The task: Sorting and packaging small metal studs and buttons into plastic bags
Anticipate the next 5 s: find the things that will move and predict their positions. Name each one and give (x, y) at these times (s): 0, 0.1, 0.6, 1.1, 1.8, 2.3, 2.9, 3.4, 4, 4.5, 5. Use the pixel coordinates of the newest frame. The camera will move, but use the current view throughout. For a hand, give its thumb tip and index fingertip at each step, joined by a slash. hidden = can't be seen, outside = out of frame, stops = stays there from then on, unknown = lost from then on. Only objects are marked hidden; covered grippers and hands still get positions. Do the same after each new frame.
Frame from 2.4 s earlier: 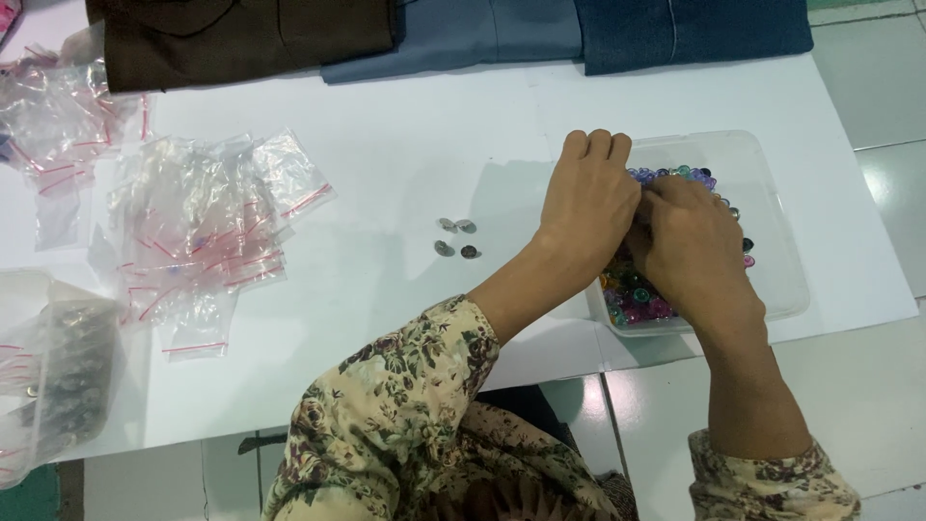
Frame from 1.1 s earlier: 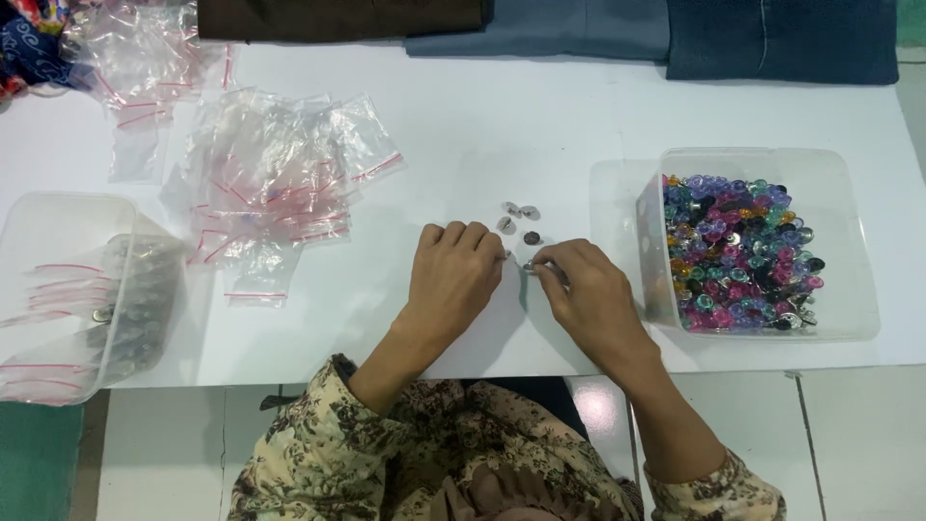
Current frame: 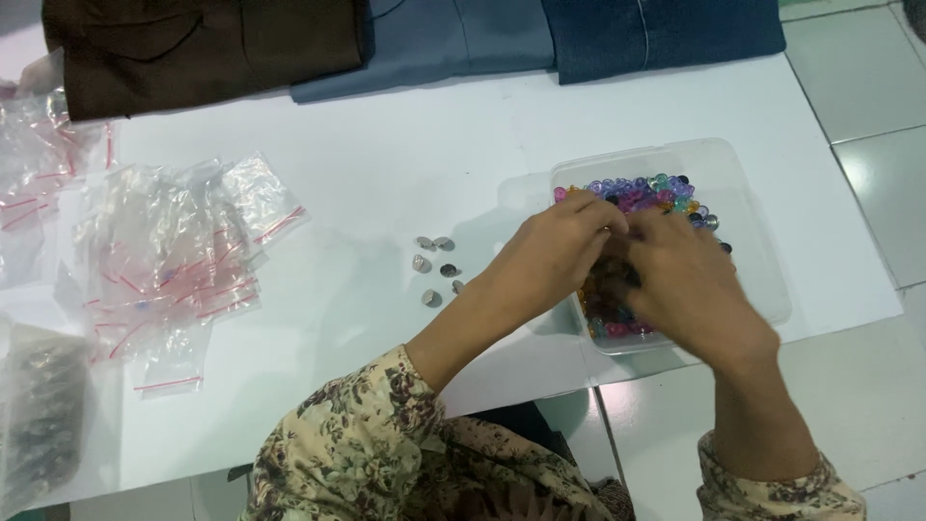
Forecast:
silver metal stud: hidden hidden hidden hidden hidden hidden (620, 246) (434, 304) (430, 325) hidden hidden
silver metal stud: hidden hidden hidden hidden hidden hidden (648, 226) (562, 286) (480, 301) hidden hidden
left hand: (602, 231)/(619, 231) (598, 231)/(617, 229) (598, 229)/(616, 229) (597, 231)/(617, 228) (607, 239)/(620, 222) (616, 246)/(604, 245) (614, 249)/(605, 253) (433, 310)/(426, 307) (427, 324)/(423, 313) (531, 251)/(557, 243) (574, 216)/(607, 213)
right hand: (614, 280)/(615, 245) (645, 258)/(628, 225) (626, 275)/(623, 245) (648, 255)/(633, 225) (634, 241)/(630, 222) (651, 237)/(647, 225) (651, 226)/(651, 216) (540, 322)/(541, 309) (456, 324)/(447, 319) (619, 243)/(609, 228) (597, 255)/(591, 234)

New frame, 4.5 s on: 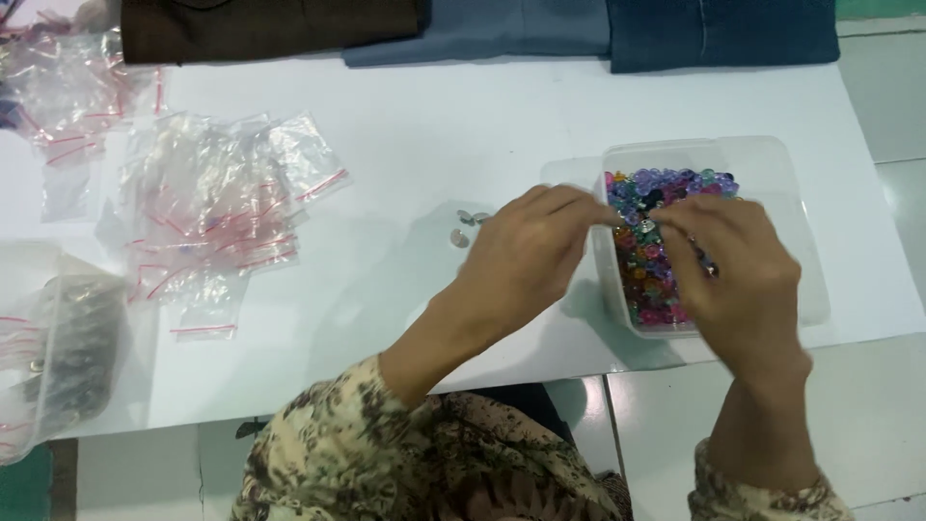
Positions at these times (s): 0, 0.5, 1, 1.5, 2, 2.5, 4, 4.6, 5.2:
silver metal stud: hidden hidden hidden hidden (648, 215) (483, 165) hidden (431, 197) (431, 197)
left hand: (583, 225)/(612, 218) (622, 199)/(655, 198) (646, 225)/(646, 210) (633, 221)/(634, 220) (642, 216)/(638, 215) (476, 169)/(475, 166) (312, 113)/(309, 98) (424, 156)/(418, 107) (418, 145)/(403, 143)
right hand: (669, 226)/(661, 211) (635, 242)/(630, 221) (654, 233)/(654, 214) (686, 214)/(666, 197) (629, 244)/(641, 234) (645, 214)/(645, 203) (371, 188)/(367, 197) (440, 129)/(433, 135) (419, 133)/(419, 129)

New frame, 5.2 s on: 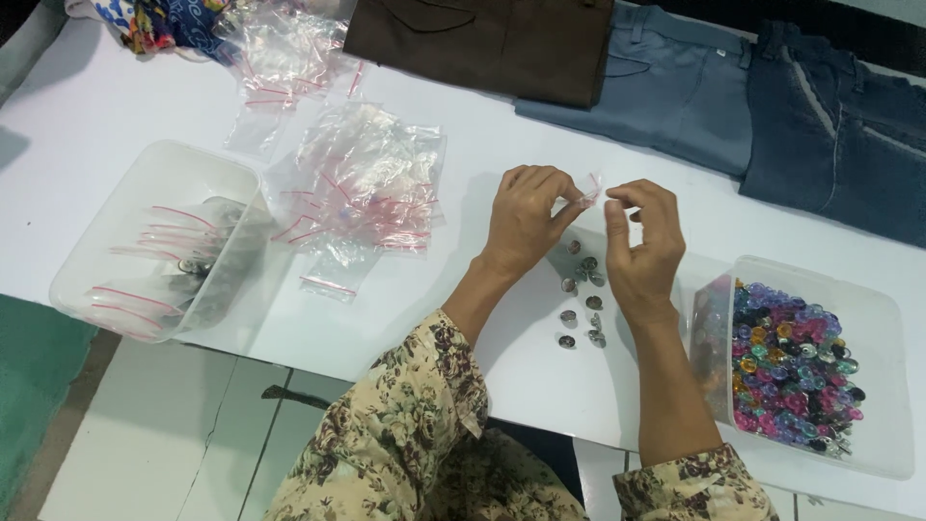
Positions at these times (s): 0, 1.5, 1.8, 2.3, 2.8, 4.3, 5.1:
small clear zip bag with red seal: (584, 201) (562, 171) (564, 177) (576, 197) (584, 206) (589, 213) (592, 216)
silver metal stud: (574, 247) (574, 247) (573, 251) (613, 208) hidden hidden hidden
left hand: (581, 202)/(574, 198) (581, 193)/(563, 141) (587, 197)/(572, 147) (596, 214)/(589, 164) (602, 229)/(598, 175) (604, 235)/(604, 183) (607, 237)/(605, 185)
right hand: (613, 197)/(611, 193) (601, 215)/(599, 203) (576, 253)/(574, 236) (612, 208)/(616, 198) (619, 196)/(622, 187) (628, 216)/(625, 201) (620, 210)/(621, 193)

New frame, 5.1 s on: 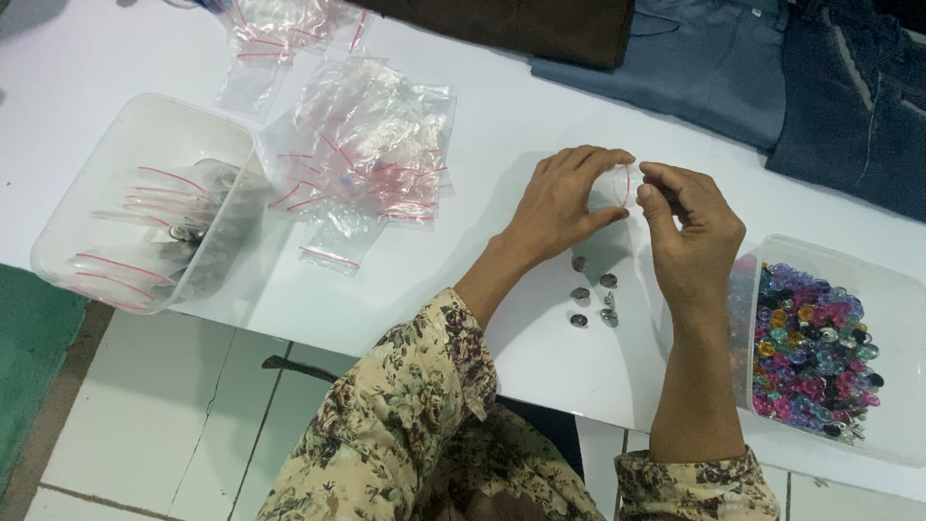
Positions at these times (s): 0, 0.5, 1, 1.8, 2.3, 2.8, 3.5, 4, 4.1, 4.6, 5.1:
small clear zip bag with red seal: (611, 188) (592, 165) (596, 171) (614, 196) (584, 158) (592, 166) (622, 209) (615, 192) (611, 183) (611, 182) (618, 194)
silver metal stud: (580, 294) (580, 294) (580, 294) (580, 294) (580, 294) (584, 285) (645, 211) hidden hidden hidden hidden
silver metal stud: (579, 320) (579, 320) (579, 320) (579, 320) (579, 320) (579, 320) (579, 320) (579, 320) (579, 320) (565, 315) (638, 224)
left hand: (625, 211)/(627, 155) (607, 188)/(605, 131) (607, 193)/(608, 139) (632, 219)/(634, 172) (603, 178)/(591, 128) (608, 187)/(602, 135) (638, 240)/(646, 185) (631, 223)/(634, 166) (628, 214)/(627, 157) (631, 211)/(626, 151) (635, 222)/(637, 167)
right hand: (644, 183)/(646, 164) (583, 284)/(585, 250) (596, 245)/(595, 232) (646, 193)/(647, 177) (592, 305)/(579, 280) (588, 285)/(577, 275) (664, 193)/(665, 180) (657, 202)/(653, 194) (629, 234)/(633, 231) (560, 328)/(556, 316) (638, 224)/(644, 217)

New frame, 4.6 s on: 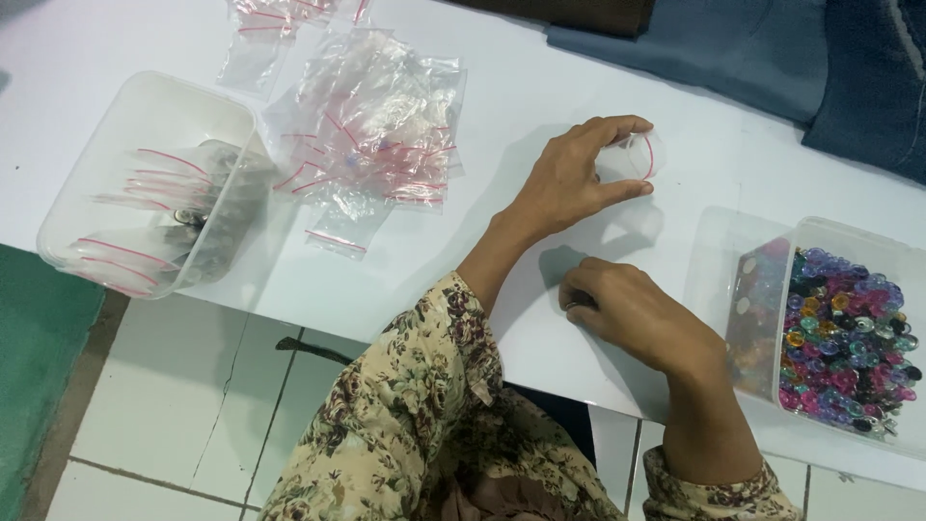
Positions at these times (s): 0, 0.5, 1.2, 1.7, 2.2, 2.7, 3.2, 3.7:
small clear zip bag with red seal: (628, 161) (636, 173) (646, 191) (642, 185) (616, 186) (647, 179) (637, 178) (635, 184)
silver metal stud: (576, 301) (657, 206) hidden hidden hidden hidden hidden hidden
left hand: (649, 192)/(646, 126) (653, 203)/(657, 144) (662, 224)/(675, 165) (671, 193)/(684, 158) (641, 149)/(658, 145) (662, 188)/(664, 150) (645, 169)/(645, 153) (638, 172)/(641, 163)
right hand: (570, 315)/(567, 302) (657, 205)/(663, 198) (692, 187)/(697, 181) (722, 175)/(725, 150) (629, 198)/(674, 142) (663, 169)/(668, 175) (633, 183)/(651, 171) (653, 174)/(651, 164)

